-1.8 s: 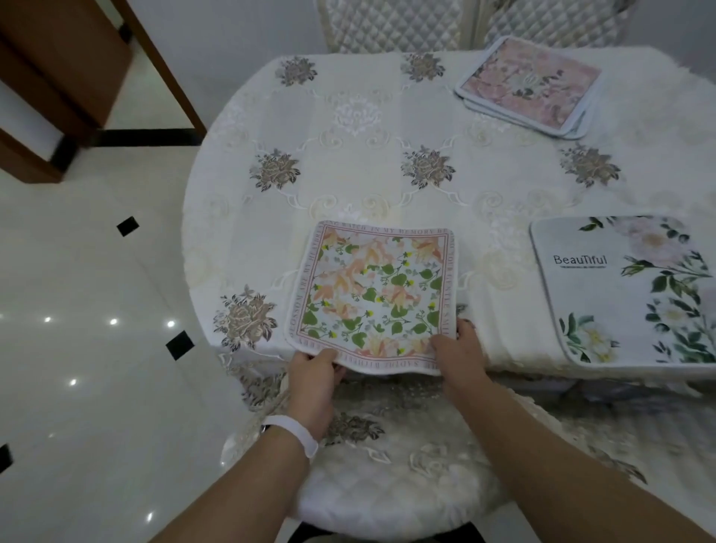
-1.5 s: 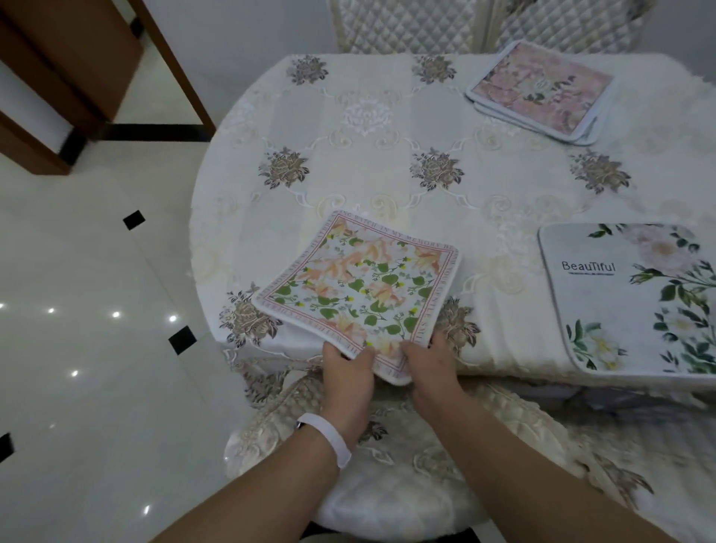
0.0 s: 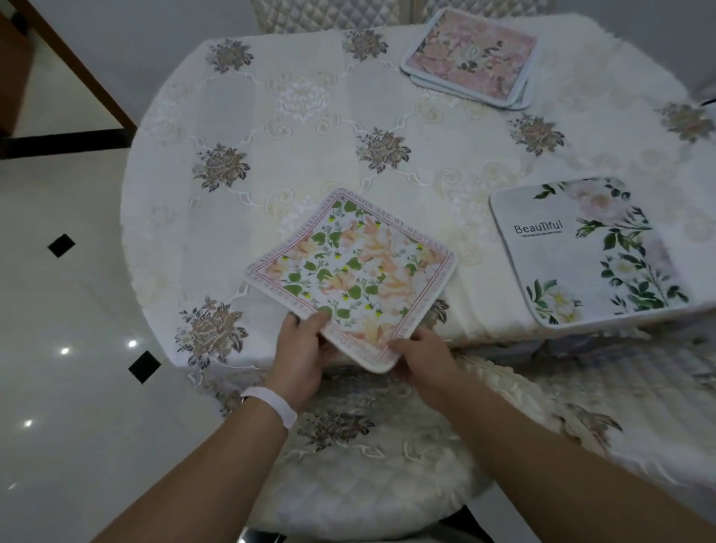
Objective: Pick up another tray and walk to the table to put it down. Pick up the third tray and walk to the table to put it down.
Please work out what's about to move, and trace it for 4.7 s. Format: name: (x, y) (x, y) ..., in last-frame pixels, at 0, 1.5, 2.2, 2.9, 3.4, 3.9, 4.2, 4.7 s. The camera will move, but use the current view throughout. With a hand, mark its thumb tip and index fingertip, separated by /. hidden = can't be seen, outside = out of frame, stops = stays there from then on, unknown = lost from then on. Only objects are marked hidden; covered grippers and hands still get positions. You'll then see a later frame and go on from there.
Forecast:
peach floral placemat with green leaves: (356, 274) (350, 291) (354, 291) (351, 287) (345, 263) stops
left hand: (329, 313)/(325, 302) (289, 370)/(280, 330) (296, 377)/(282, 334) (299, 375)/(284, 341) (262, 413)/(240, 378) (66, 534)/(47, 492) outside outside
right hand: (389, 345)/(387, 334) (426, 348)/(429, 318) (430, 352)/(430, 322) (429, 351)/(430, 322) (389, 316)/(381, 288) (173, 421)/(165, 376) outside outside

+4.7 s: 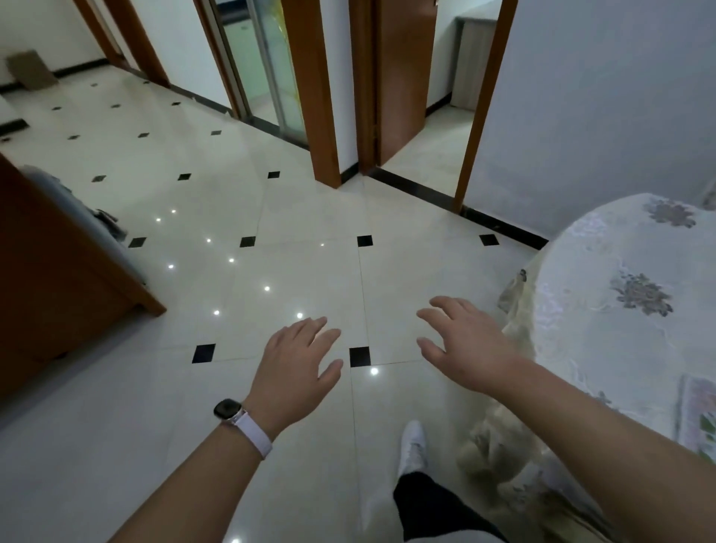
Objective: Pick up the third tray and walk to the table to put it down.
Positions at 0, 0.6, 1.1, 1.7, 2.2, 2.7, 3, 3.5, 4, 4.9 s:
left hand: (335, 362)/(332, 338) (382, 201)/(377, 193) (430, 151)/(429, 147) (471, 78)/(475, 74) (542, 73)/(545, 74) (622, 67)/(627, 71) (670, 69)/(683, 71) outside outside outside
right hand: (421, 337)/(420, 310) (443, 193)/(443, 180) (484, 148)/(489, 143) (525, 84)/(535, 82) (591, 72)/(600, 82) (678, 71)/(690, 73) (714, 74)/outside outside outside outside

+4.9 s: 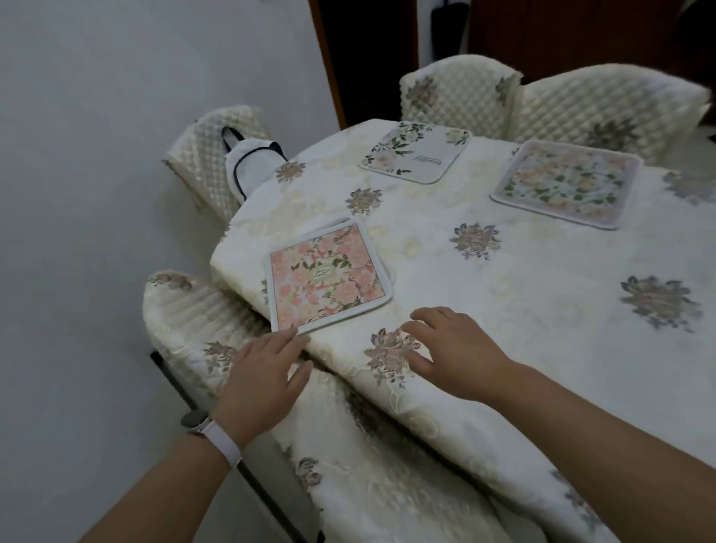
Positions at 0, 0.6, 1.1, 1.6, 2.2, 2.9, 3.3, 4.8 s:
pink floral placemat: (326, 277) (326, 277) (326, 277) (326, 277) (322, 277) (322, 271) (329, 271) (487, 356)
left hand: (307, 363)/(306, 345) (262, 285)/(275, 275) (248, 280)/(259, 267) (265, 272)/(275, 263) (278, 254)/(284, 248) (276, 262)/(279, 257) (291, 286)/(295, 273) (415, 341)/(419, 313)
right hand: (406, 352)/(408, 334) (330, 327)/(344, 313) (323, 328)/(337, 311) (321, 328)/(337, 320) (331, 302)/(356, 311) (332, 300)/(332, 292) (331, 303)/(339, 298) (457, 397)/(470, 402)

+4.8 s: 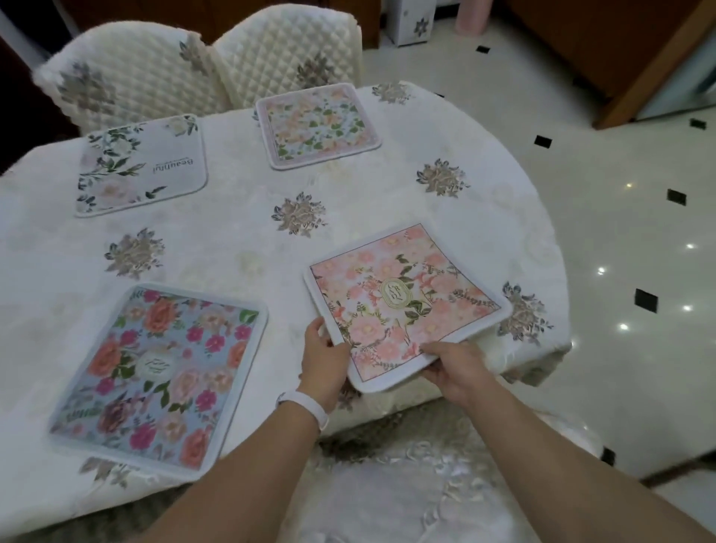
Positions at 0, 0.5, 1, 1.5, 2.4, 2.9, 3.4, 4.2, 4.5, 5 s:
pink floral placemat: (401, 300) (392, 311) (392, 316) (391, 317) (392, 319) (398, 315) stops
blue floral placemat: (160, 375) (160, 375) (160, 375) (160, 375) (160, 375) (160, 375) (160, 375) (227, 349) (228, 349) (210, 365)
left hand: (349, 343)/(324, 316) (332, 358)/(314, 328) (367, 407)/(329, 353) (366, 407)/(325, 356) (348, 403)/(310, 362) (225, 427)/(204, 399) (52, 474)/(54, 443) (44, 445)/(50, 427) (70, 424)/(58, 412) (39, 451)/(39, 464)
right hand: (419, 351)/(427, 344) (475, 342)/(478, 338) (471, 372)/(472, 322) (475, 374)/(470, 329) (472, 348)/(469, 320) (348, 349)/(337, 318) (222, 401)/(232, 366) (189, 431)/(222, 408) (202, 409)/(236, 387) (207, 419)/(209, 412)

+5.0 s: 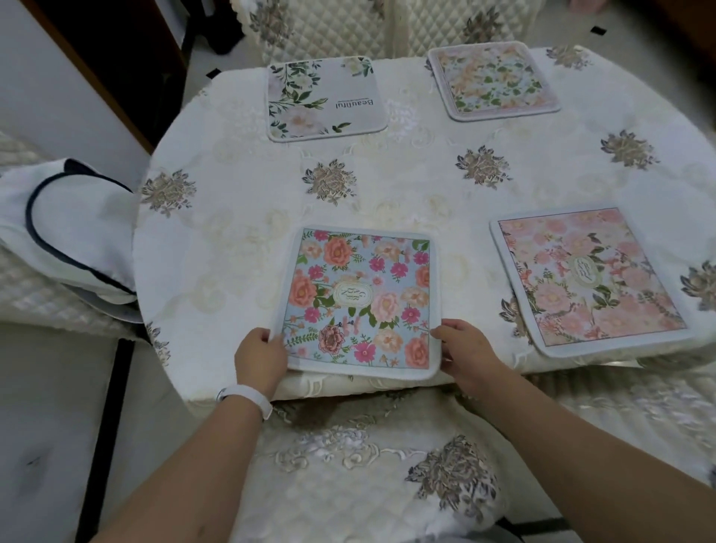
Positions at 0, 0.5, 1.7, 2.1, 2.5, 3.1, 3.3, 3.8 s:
blue floral placemat: (358, 300) (334, 283) (380, 308) (352, 318) (353, 318) (353, 309) stops
left hand: (277, 336)/(278, 347) (303, 355)/(304, 360) (316, 329)/(308, 315) (286, 350)/(279, 342) (302, 413)/(280, 344) (297, 391)/(285, 355) (302, 393)/(285, 354) (305, 396)/(287, 352)
right hand: (434, 334)/(429, 329) (380, 333)/(389, 322) (454, 342)/(453, 333) (426, 343)/(425, 330) (422, 392)/(428, 339) (429, 375)/(424, 337) stops

